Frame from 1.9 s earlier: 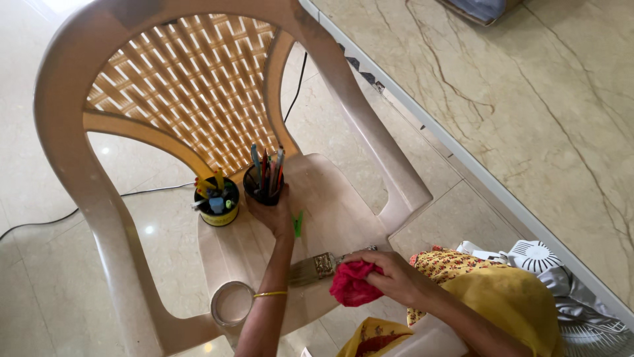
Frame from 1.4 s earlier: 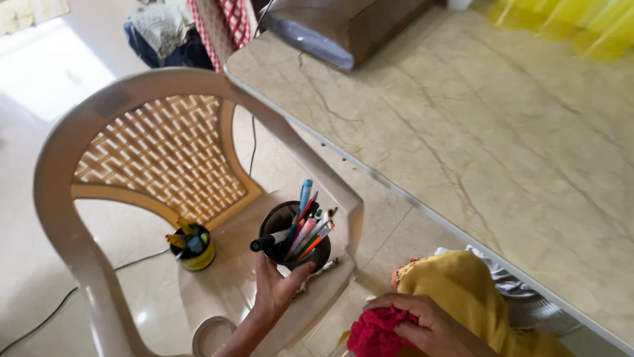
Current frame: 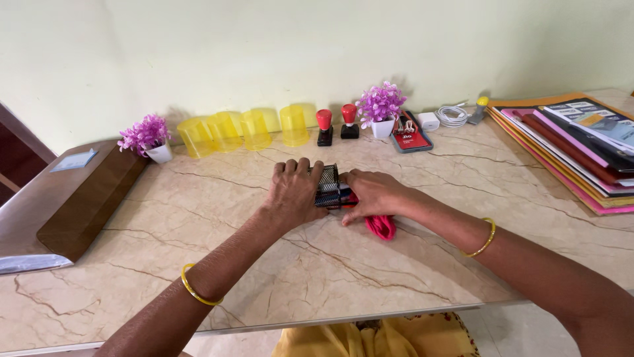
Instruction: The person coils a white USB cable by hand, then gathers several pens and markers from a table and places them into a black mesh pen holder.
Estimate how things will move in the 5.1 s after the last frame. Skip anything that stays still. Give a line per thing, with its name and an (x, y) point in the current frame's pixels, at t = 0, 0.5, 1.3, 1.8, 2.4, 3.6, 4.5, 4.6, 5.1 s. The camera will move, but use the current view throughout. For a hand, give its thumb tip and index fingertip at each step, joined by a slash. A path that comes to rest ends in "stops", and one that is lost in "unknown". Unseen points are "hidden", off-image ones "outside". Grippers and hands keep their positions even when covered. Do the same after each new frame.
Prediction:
black mesh pen holder: (325, 185) (318, 203) (177, 175) (165, 177) stops
red cloth: (380, 225) (378, 228) (389, 231) (389, 232) (393, 219) (376, 171) (373, 177) (376, 174) (363, 170)
bunch of pens and pencils: (344, 196) (337, 202) (332, 210) (323, 209) (331, 216) stops
small yellow glue bottle: hidden hidden (287, 177) (287, 177) (294, 150) (341, 144) (341, 146) (344, 143) (234, 101)
light blue pen: hidden hidden (330, 203) (329, 203) (331, 197) hidden hidden hidden (373, 177)
left hand: (323, 213)/(318, 166) (305, 218)/(319, 176) (196, 173)/(156, 170) (247, 164)/(228, 136) (300, 160)/(292, 147) (355, 147)/(349, 142) (357, 142)/(351, 151) (357, 142)/(350, 151) (247, 97)/(236, 94)
right hand: (347, 226)/(344, 183) (354, 213)/(350, 196) (370, 216)/(367, 200) (362, 210)/(360, 196) (374, 223)/(351, 184) (370, 158)/(372, 146) (368, 163)/(362, 156) (372, 157)/(366, 149) (368, 163)/(356, 155)

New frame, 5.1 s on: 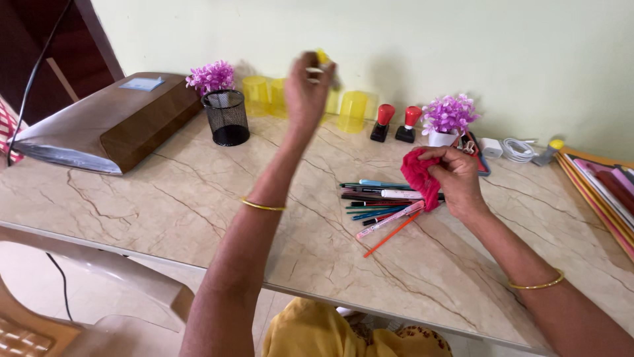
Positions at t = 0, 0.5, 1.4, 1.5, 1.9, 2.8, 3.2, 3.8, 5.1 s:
red cloth: (421, 175) (426, 179) (464, 170) (463, 169) (460, 171) (444, 180) (437, 193) (446, 186) (377, 207)
bunch of pens and pencils: (383, 206) (383, 206) (383, 206) (407, 223) (403, 224) (364, 199) stops
small yellow glue bottle: (327, 67) (224, 98) (233, 128) stops
white marker with black cap: (401, 194) (401, 194) (401, 194) (437, 200) (434, 204) (453, 147) (432, 154) (430, 131) (304, 119)
left hand: (332, 68)/(322, 63) (223, 104)/(220, 97) (418, 209)/(412, 195) (417, 211)/(410, 196) (413, 206)/(407, 198) (432, 173)/(428, 169) (434, 136)/(440, 129) (424, 120)/(429, 99) (254, 74)/(249, 72)
right hand: (428, 170)/(421, 158) (431, 175)/(423, 164) (464, 157)/(460, 142) (465, 158)/(461, 142) (463, 159)/(461, 143) (442, 158)/(438, 147) (423, 168)/(419, 161) (442, 159)/(438, 155) (302, 124)/(301, 122)

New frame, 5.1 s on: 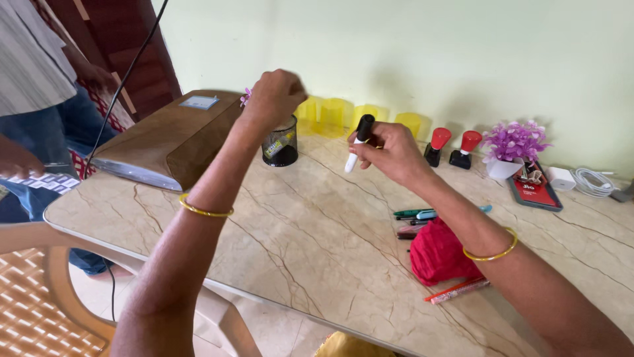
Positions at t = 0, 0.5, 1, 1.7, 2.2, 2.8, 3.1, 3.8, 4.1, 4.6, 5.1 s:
red cloth: (441, 254) (441, 254) (441, 254) (441, 254) (441, 254) (482, 224) (549, 215) (537, 206) (572, 193) (509, 197) (509, 217)
small yellow glue bottle: (277, 147) (275, 146) (275, 139) (268, 143) (272, 135) stops
white marker with black cap: (359, 143) (353, 147) (352, 151) (282, 116) (288, 126) stops
light blue pen: (451, 211) (451, 211) (451, 211) (451, 211) (447, 205) (444, 199) (461, 205) (475, 176) (518, 203) (511, 170) (495, 201)
left hand: (307, 97)/(302, 95) (280, 120)/(278, 119) (273, 123)/(275, 118) (262, 114)/(265, 114) (266, 109)/(270, 105) (431, 203)/(429, 193) (429, 206)/(421, 199) (451, 173)/(451, 172) (480, 215)/(476, 207) (480, 222)/(475, 202) (474, 167)/(480, 150)
right hand: (353, 146)/(352, 144) (344, 151)/(345, 151) (348, 153)/(348, 135) (282, 105)/(291, 100) (298, 119)/(300, 97) (479, 215)/(473, 207) (543, 186)/(534, 177) (517, 196)/(517, 186) (560, 182)/(556, 171) (499, 191)/(491, 178) (492, 206)/(473, 195)

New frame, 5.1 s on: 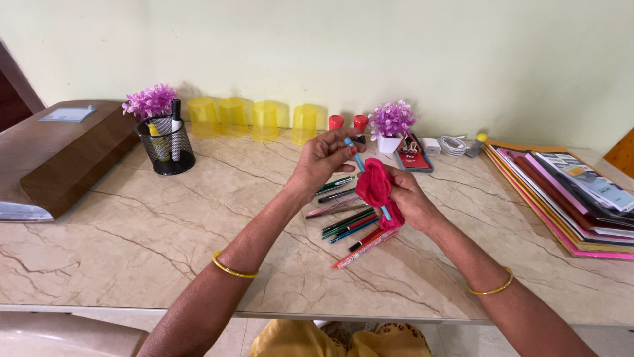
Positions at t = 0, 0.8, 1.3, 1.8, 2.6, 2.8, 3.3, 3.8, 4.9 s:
red cloth: (375, 188) (373, 198) (392, 184) (414, 194) (417, 177) (411, 180) (402, 184) (386, 184) (376, 201)
light blue pen: (367, 177) (146, 85) (155, 130) (166, 137) stops
green pen: (335, 183) (335, 183) (335, 183) (334, 184) (400, 191) (398, 197) (393, 198) (383, 189) (164, 143)
left hand: (354, 149)/(357, 133) (126, 55)/(117, 45) (143, 101)/(133, 93) (324, 186)/(320, 183) (383, 185)/(385, 178) (371, 158)/(373, 153) (380, 161)/(389, 153) (369, 155)/(371, 149) (140, 112)/(133, 111)
right hand: (375, 180)/(361, 174) (379, 189)/(371, 178) (394, 182)/(387, 165) (406, 196)/(402, 175) (393, 171)/(385, 166) (388, 175)/(380, 175) (388, 174)/(378, 182) (379, 179)/(371, 181) (383, 196)/(374, 190)

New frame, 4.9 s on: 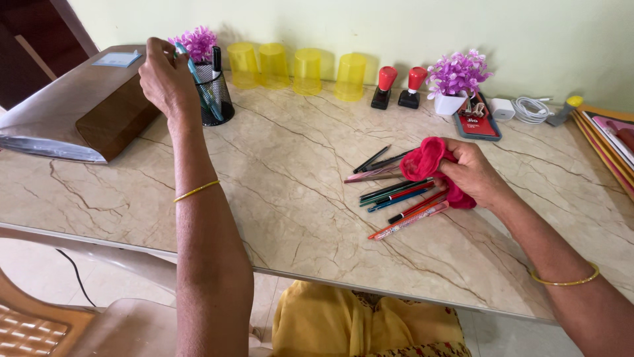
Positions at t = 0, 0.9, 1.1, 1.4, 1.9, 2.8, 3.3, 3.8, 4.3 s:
red cloth: (430, 167) (442, 160) (440, 160) (443, 156) (450, 153) (432, 161) (429, 166) (430, 168) (442, 156)
green pen: (201, 89) (210, 98) (210, 98) (210, 98) (210, 98) (210, 98) hidden hidden hidden
black pen: (390, 161) (401, 147) (407, 148) (422, 131) (469, 126) (430, 105) outside (205, 53) hidden
left hand: (178, 55)/(172, 54) (382, 152)/(374, 143) (386, 154)/(384, 139) (394, 137)/(392, 134) (427, 146)/(430, 139) (414, 83)/(399, 89) (312, 13)/(308, 6) (192, 54)/(181, 48) (340, 91)/(334, 80)
right hand: (431, 160)/(421, 153) (448, 158)/(448, 151) (443, 158)/(445, 152) (443, 153)/(436, 146) (450, 133)/(437, 131) (430, 153)/(419, 148) (424, 155)/(413, 152) (426, 159)/(417, 154) (443, 154)/(443, 139)

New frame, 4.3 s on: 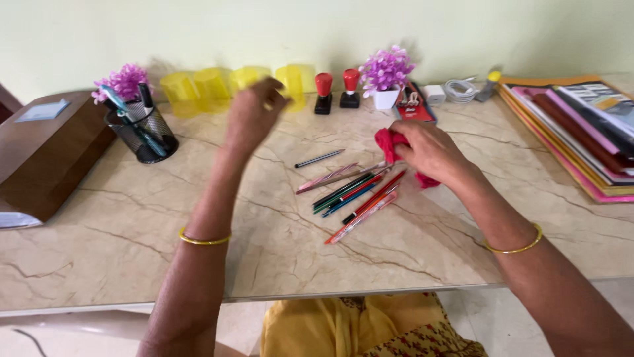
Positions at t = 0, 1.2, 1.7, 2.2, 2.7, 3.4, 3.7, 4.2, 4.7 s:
red cloth: (393, 149) (405, 156) (380, 157) (375, 108) (170, 95) (357, 121) (411, 144) (343, 152) (368, 136)
silver pen with black tip: (320, 159) (375, 158) (339, 124) (277, 91) (96, 96) hidden hidden hidden hidden
translucent pink pen: (328, 177) (328, 177) (328, 177) (328, 177) (328, 177) (328, 177) (357, 171) (331, 141) (346, 136)
left hand: (288, 100)/(280, 89) (376, 129)/(381, 119) (348, 93)/(349, 94) (334, 91)/(336, 90) outside/(7, 80) (314, 133)/(309, 131) (343, 182)/(333, 173) (332, 146)/(331, 143) (337, 140)/(337, 141)
right hand: (394, 147)/(392, 133) (395, 137)/(391, 128) (374, 152)/(373, 136) (370, 64)/(368, 62) (146, 73)/(149, 73) (339, 93)/(334, 84) (399, 126)/(395, 120) (356, 156)/(348, 140) (357, 129)/(351, 125)

